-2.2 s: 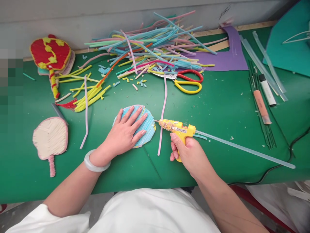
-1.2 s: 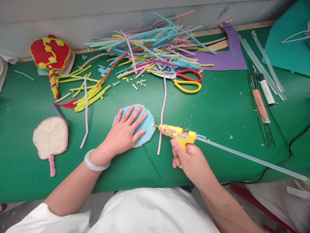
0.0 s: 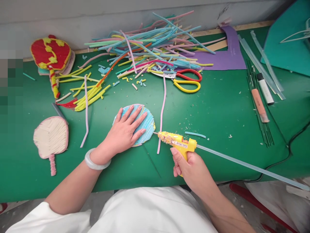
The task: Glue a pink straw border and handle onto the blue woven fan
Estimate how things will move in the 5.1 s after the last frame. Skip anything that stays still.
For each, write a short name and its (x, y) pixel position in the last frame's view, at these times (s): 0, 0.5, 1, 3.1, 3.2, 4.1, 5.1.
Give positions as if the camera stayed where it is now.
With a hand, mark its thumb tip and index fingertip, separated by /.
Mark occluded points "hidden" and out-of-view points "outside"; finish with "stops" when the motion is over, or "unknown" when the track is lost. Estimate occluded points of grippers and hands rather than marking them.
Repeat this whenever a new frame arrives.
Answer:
yellow hot glue gun: (182, 144) (179, 148) (173, 152) hidden (243, 112) (227, 113) (227, 113)
long pink straw: (162, 114) (162, 114) (162, 114) (162, 114) (162, 114) (173, 126) (185, 126)
right hand: (170, 146)/(177, 166) (168, 151)/(174, 168) (162, 156)/(168, 171) unknown

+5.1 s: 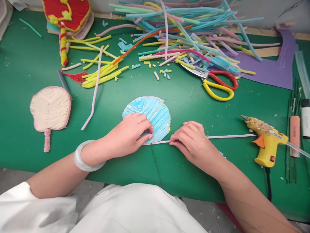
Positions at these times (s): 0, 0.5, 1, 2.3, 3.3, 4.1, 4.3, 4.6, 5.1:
long pink straw: (206, 137) (206, 137) (206, 137) (207, 137) (202, 128) stops
left hand: (152, 135)/(150, 135) (154, 136)/(150, 135) (153, 147)/(150, 134) (153, 142)/(150, 134) (155, 143)/(152, 135) (158, 142)/(163, 140) (157, 145)/(162, 140) (155, 142)/(163, 140) (155, 142)/(163, 139)
right hand: (173, 140)/(172, 144) (172, 139)/(173, 144) (171, 139)/(174, 143) (171, 138)/(173, 142) (184, 132)/(183, 134) stops

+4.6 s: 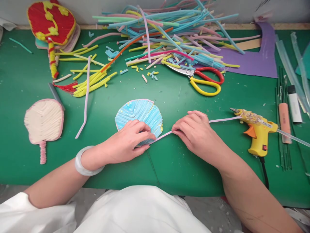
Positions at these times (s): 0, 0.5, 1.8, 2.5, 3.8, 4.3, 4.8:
long pink straw: (193, 125) (193, 124) (191, 117) (188, 114) (176, 108) (171, 104) (166, 104)
right hand: (176, 130)/(174, 133) (176, 130)/(175, 133) (170, 124)/(171, 127) (169, 123)/(169, 125) (164, 120)/(165, 122) (163, 119)/(165, 118) (163, 117)/(164, 112)

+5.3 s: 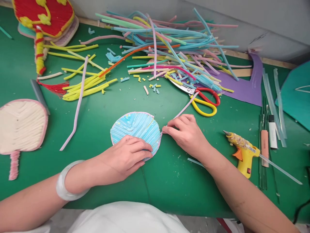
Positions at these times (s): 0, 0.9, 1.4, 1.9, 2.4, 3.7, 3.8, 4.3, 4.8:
left hand: (144, 160)/(152, 158) (144, 160)/(153, 159) (144, 161)/(152, 159) (143, 162)/(153, 156) (120, 130)/(129, 131) (149, 171)/(160, 144) (149, 171)/(160, 145) (149, 172)/(160, 146) (148, 175)/(160, 148)

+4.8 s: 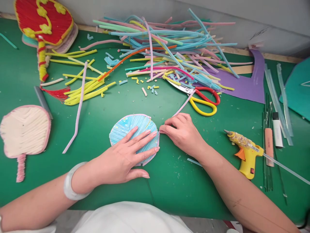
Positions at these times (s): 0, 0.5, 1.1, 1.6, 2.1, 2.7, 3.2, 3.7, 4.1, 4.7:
left hand: (148, 176)/(160, 149) (149, 177)/(159, 145) (149, 177)/(161, 145) (148, 177)/(160, 146) (148, 177)/(159, 152) (145, 161)/(158, 151) (142, 160)/(159, 151) stops
right hand: (163, 129)/(161, 130) (163, 129)/(161, 130) (163, 129)/(160, 130) (163, 130)/(159, 130) (163, 130)/(160, 130) (163, 130)/(160, 130) (163, 130)/(160, 130) (163, 130)/(160, 130) (186, 126)/(179, 121) (243, 156)/(249, 162)

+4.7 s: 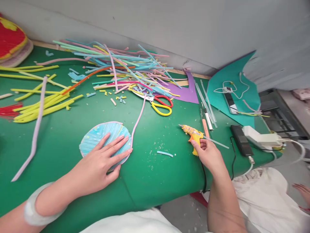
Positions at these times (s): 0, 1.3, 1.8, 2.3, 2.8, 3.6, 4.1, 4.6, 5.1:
yellow hot glue gun: (195, 136) (155, 136) (150, 131) (149, 131) (151, 131) (155, 135) (157, 137) (158, 140) (160, 142)
right hand: (193, 141)/(198, 145) (148, 132)/(143, 145) (144, 124)/(140, 140) (143, 125)/(142, 141) (144, 126)/(144, 142) (148, 130)/(149, 146) (149, 132)/(150, 150) (150, 135)/(155, 158) (152, 138)/(156, 161)

